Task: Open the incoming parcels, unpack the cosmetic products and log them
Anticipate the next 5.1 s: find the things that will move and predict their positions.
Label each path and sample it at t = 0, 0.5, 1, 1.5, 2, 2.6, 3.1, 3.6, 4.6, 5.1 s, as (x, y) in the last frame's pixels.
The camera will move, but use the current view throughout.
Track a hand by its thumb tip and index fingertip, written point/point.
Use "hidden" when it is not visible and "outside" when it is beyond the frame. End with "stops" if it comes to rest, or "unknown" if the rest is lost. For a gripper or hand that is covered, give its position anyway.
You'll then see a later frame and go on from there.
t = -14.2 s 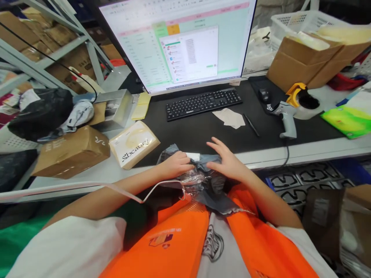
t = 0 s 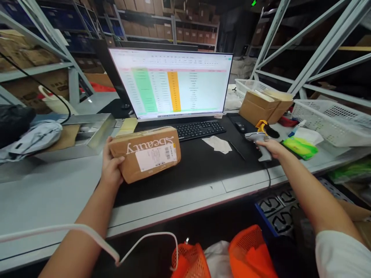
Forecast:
brown cardboard beauty parcel: (146, 154) (146, 155) (148, 155) (151, 157) (154, 155) (147, 156) (147, 155) (108, 169) (110, 180) (130, 183)
black utility knife: (237, 151) (236, 150) (236, 148) (235, 147) (240, 149) (180, 164) (183, 155) (214, 140) (201, 150) (186, 171)
left hand: (126, 159)/(116, 140) (117, 153)/(119, 141) (108, 154)/(118, 145) (120, 152)/(127, 148) (166, 156)/(162, 153) (160, 165)/(153, 146) (160, 166)/(160, 149) (46, 180)/(55, 175) (108, 172)/(105, 169) (105, 175)/(114, 168)
right hand: (256, 143)/(257, 145) (216, 135)/(216, 131) (213, 134)/(216, 131) (239, 151)/(243, 153) (244, 152)/(245, 153) (192, 168)/(186, 161) (196, 153)/(192, 147) (213, 142)/(211, 138) (205, 152)/(201, 147) (199, 170)/(191, 161)

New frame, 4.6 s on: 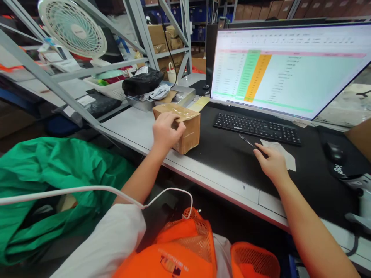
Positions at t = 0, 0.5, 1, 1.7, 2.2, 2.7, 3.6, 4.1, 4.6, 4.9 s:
brown cardboard beauty parcel: (179, 127) (189, 133) (200, 138) (180, 138) (184, 145) (186, 141) (185, 137) (179, 132) (177, 138) (176, 134)
black utility knife: (253, 145) (231, 148) (224, 150) (239, 155) (197, 144) (199, 150) (269, 158) stops
left hand: (180, 122)/(179, 119) (180, 119)/(185, 119) (207, 141)/(212, 140) (170, 158)/(151, 134) (167, 158)/(157, 134) (169, 149)/(159, 132) (192, 124)/(189, 120) (179, 109)/(186, 105) (184, 115)/(187, 114) (176, 122)/(177, 115)
right hand: (256, 150)/(254, 144) (241, 157)/(238, 146) (234, 158)/(232, 149) (246, 164)/(247, 156) (215, 143)/(215, 136) (212, 155)/(211, 148) (229, 146)/(230, 139) (195, 136)/(194, 126) (192, 142)/(190, 126) (199, 142)/(195, 135)

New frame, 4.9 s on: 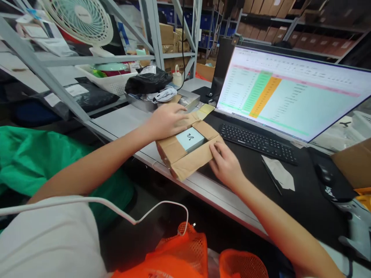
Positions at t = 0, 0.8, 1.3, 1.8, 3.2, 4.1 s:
brown cardboard beauty parcel: (188, 145) (194, 152) (198, 172) (192, 159) (285, 192) hidden
pale blue product box: (190, 139) (193, 150) (195, 141) (132, 75) (190, 144) (190, 144)
left hand: (190, 133)/(189, 125) (174, 161)/(175, 148) (179, 149)/(183, 118) (116, 124)/(143, 104) (181, 160)/(169, 144) unknown
right hand: (212, 157)/(208, 148) (237, 144)/(232, 150) (245, 158)/(244, 165) (232, 188)/(230, 148) (316, 240)/(291, 210) unknown

